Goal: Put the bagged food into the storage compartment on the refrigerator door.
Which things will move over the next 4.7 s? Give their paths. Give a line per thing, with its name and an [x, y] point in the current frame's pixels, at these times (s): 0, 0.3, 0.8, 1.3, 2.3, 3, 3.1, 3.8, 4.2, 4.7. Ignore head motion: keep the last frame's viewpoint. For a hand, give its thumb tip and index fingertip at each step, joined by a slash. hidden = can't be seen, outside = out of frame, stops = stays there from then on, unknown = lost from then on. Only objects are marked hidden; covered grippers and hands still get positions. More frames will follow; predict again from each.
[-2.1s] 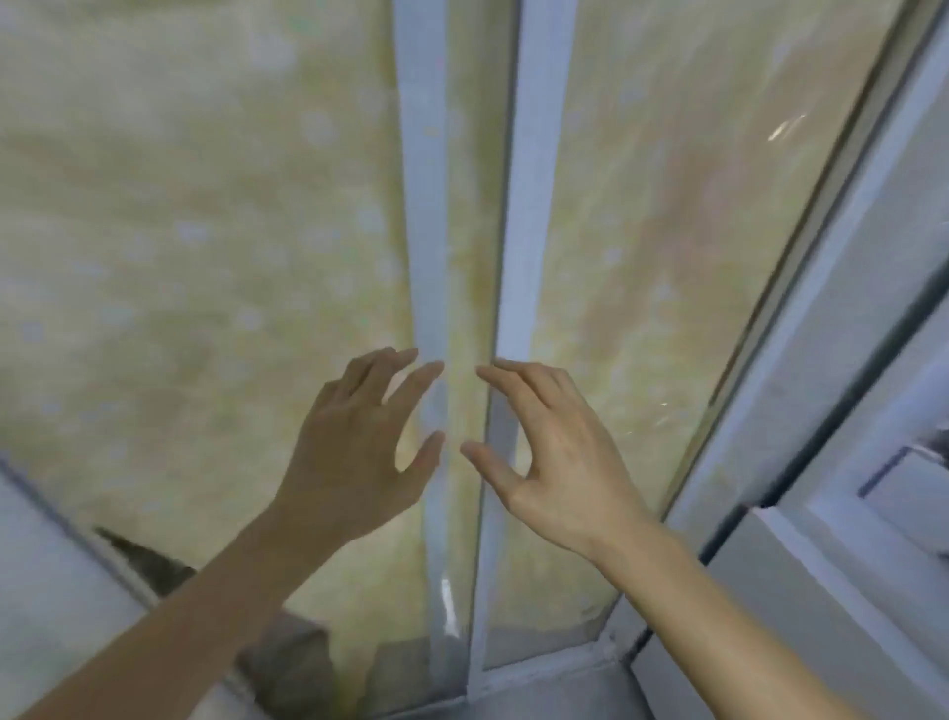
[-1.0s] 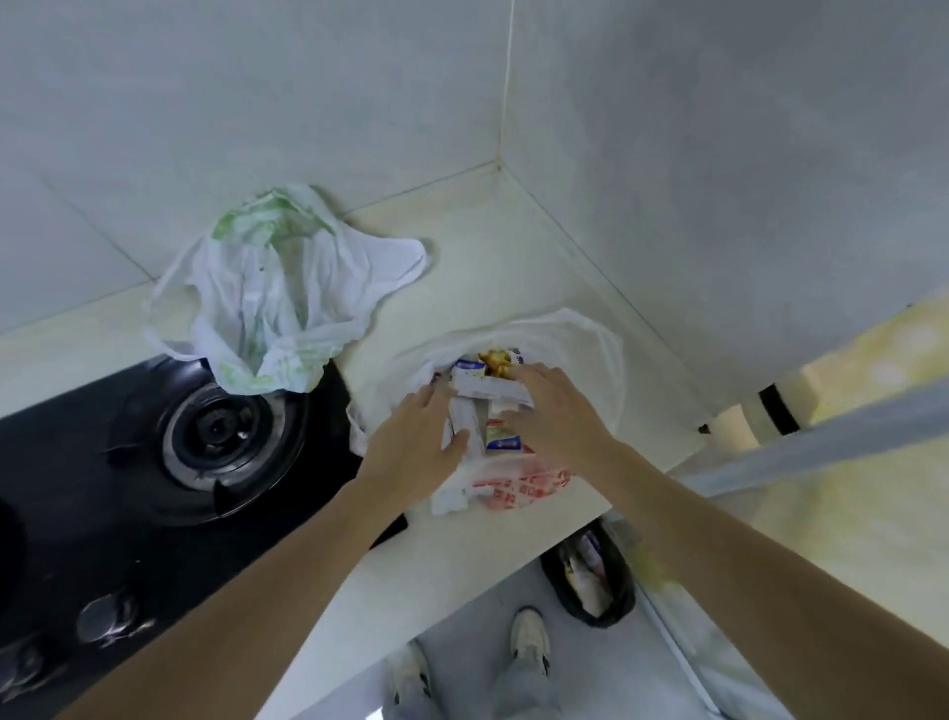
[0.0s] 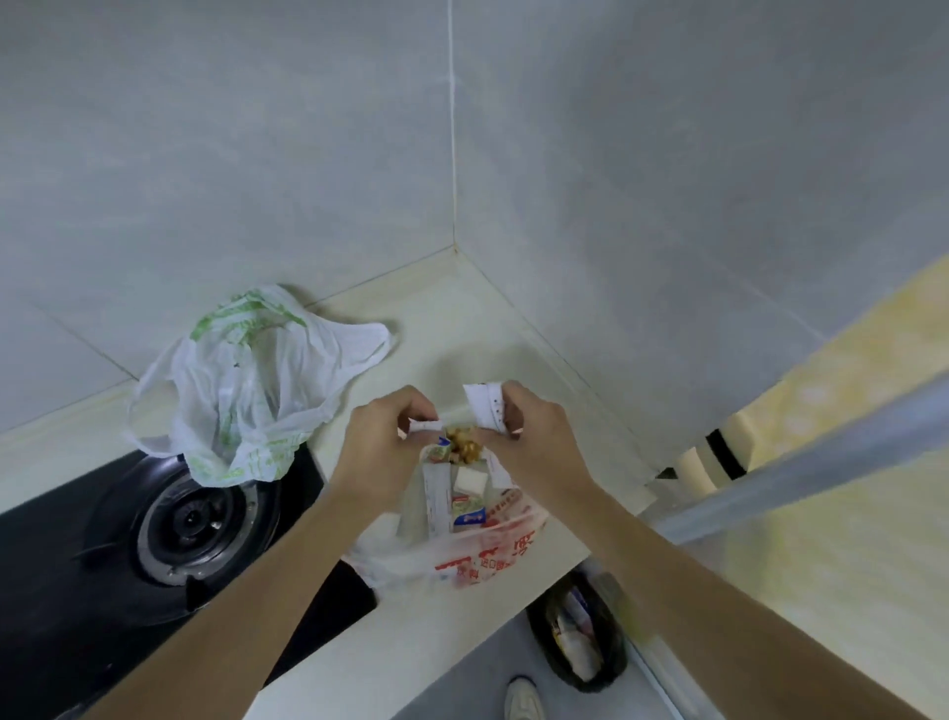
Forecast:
white stick packet: [423, 429] [567, 400] hidden hidden hidden hidden hidden hidden hidden hidden
white stick packet: [488, 416] [718, 452] hidden hidden hidden hidden hidden hidden hidden hidden
white snack packet with brown print: hidden hidden hidden hidden hidden hidden hidden hidden [409, 430] [414, 405]
gold and white snack packet: [464, 447] [464, 447] [464, 447] [464, 447] [464, 447] [464, 447] [464, 447] [458, 456] [466, 447] [468, 411]
left hand: [431, 437]/[433, 432] [602, 381]/[608, 373] unknown
right hand: [480, 436]/[505, 429] [668, 417]/[706, 413] unknown

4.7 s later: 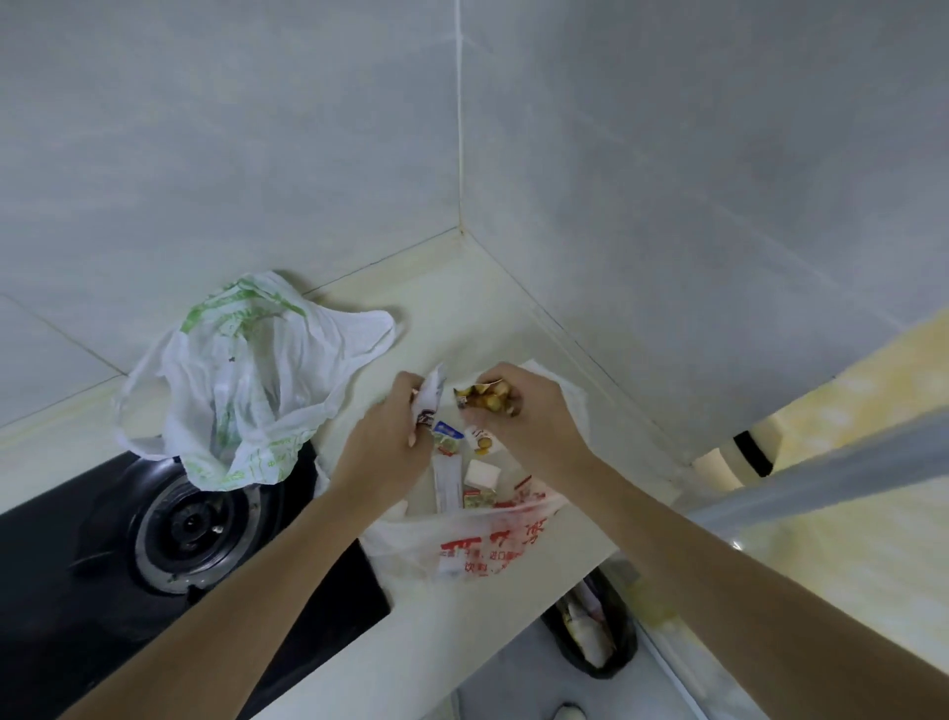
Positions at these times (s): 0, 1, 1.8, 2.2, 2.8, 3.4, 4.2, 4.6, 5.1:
white stick packet: [448, 481] [448, 481] [448, 481] [448, 481] [448, 481] [448, 481] [448, 481] [443, 480] [420, 473]

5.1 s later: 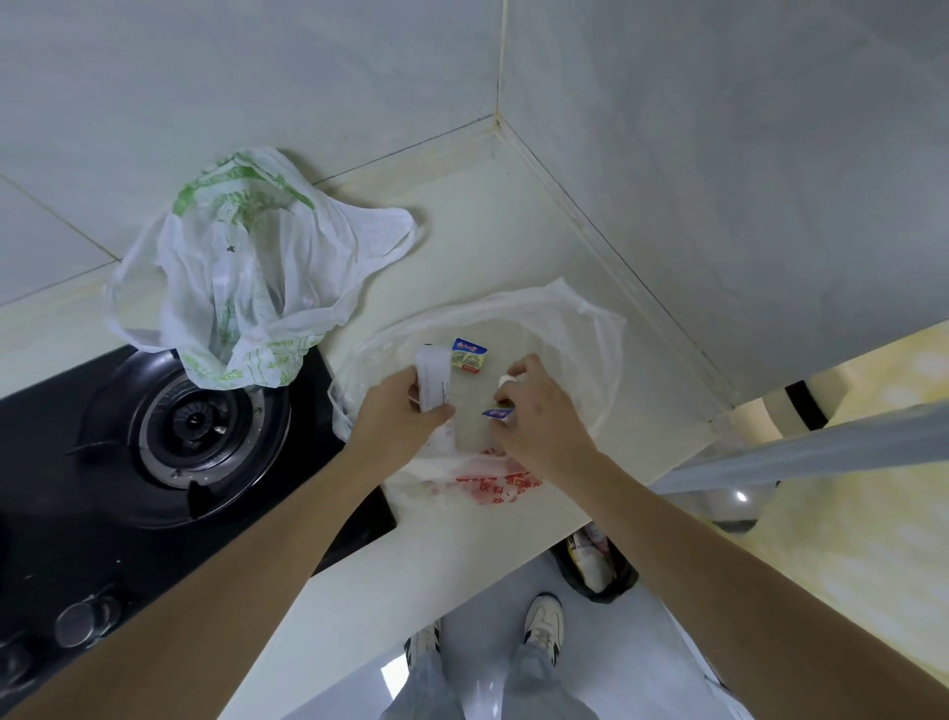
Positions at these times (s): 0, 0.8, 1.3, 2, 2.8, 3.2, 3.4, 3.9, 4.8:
white stick packet: [434, 389] [566, 230] hidden hidden hidden hidden hidden hidden hidden
small butter tub with blue label: [503, 404] [717, 312] hidden hidden hidden hidden hidden hidden hidden
small white tub: hidden [381, 466] hidden hidden hidden hidden hidden hidden [407, 444]
left hand: [450, 408]/[434, 405] [581, 267]/[578, 241] unknown
right hand: [501, 416]/[502, 406] [687, 299]/[712, 277] unknown

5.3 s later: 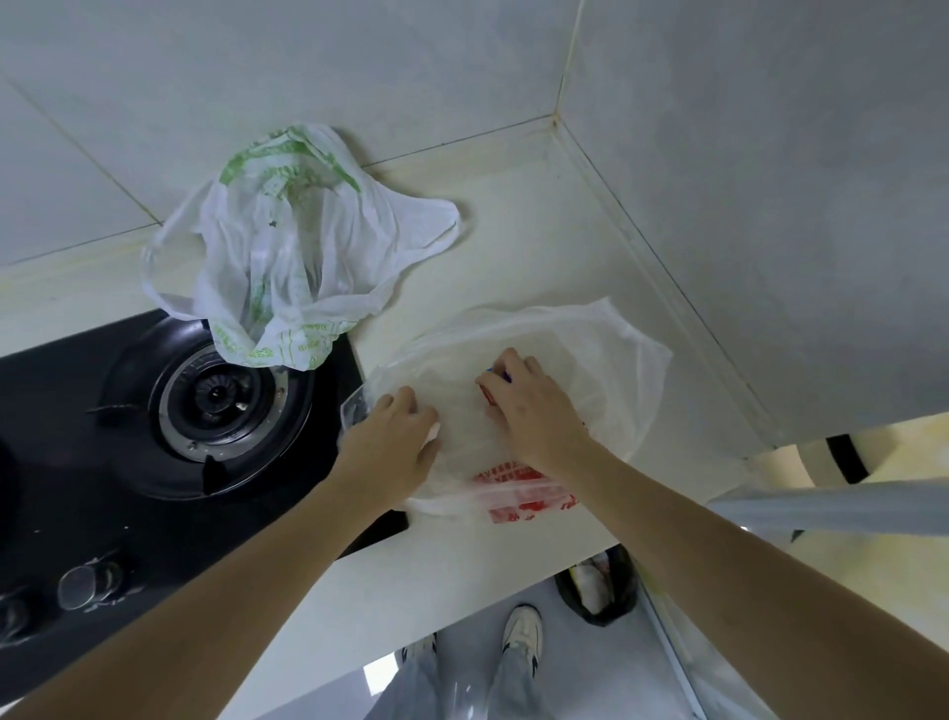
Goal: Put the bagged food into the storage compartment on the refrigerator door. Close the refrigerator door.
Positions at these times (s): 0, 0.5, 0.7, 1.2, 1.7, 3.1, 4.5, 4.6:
small butter tub with blue label: [497, 380] [495, 404] [507, 385] [561, 361] hidden hidden hidden hidden
small white tub: [432, 432] [433, 444] [442, 418] [453, 367] hidden hidden hidden hidden
left hand: [435, 439]/[429, 425] [431, 440]/[429, 428] [437, 420]/[445, 416] [488, 397]/[442, 379] unknown
right hand: [494, 406]/[487, 384] [493, 410]/[495, 402] [502, 392]/[504, 388] [550, 364]/[557, 366] unknown

